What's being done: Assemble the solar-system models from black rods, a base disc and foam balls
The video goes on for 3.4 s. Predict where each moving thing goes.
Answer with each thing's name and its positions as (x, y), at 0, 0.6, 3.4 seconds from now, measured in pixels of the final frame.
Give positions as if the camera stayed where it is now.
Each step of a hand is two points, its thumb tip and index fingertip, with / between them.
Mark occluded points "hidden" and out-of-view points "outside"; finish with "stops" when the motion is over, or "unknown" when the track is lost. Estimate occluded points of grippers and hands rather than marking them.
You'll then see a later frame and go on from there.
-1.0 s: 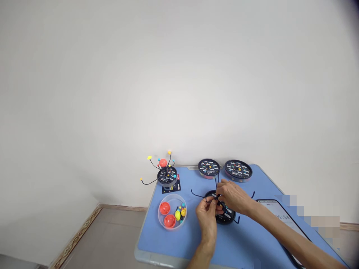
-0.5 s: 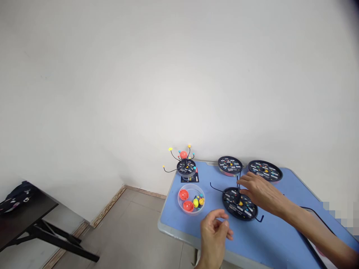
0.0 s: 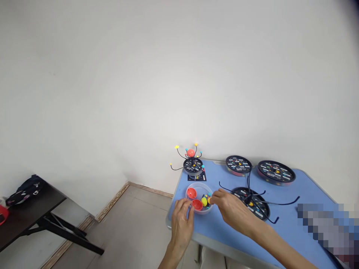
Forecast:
yellow planet ball: (204, 201) (201, 189) (199, 186)
left hand: (191, 205)/(195, 202) (192, 208)/(197, 205) (193, 187)/(197, 188)
right hand: (222, 203)/(213, 210) (208, 195)/(207, 199) unknown

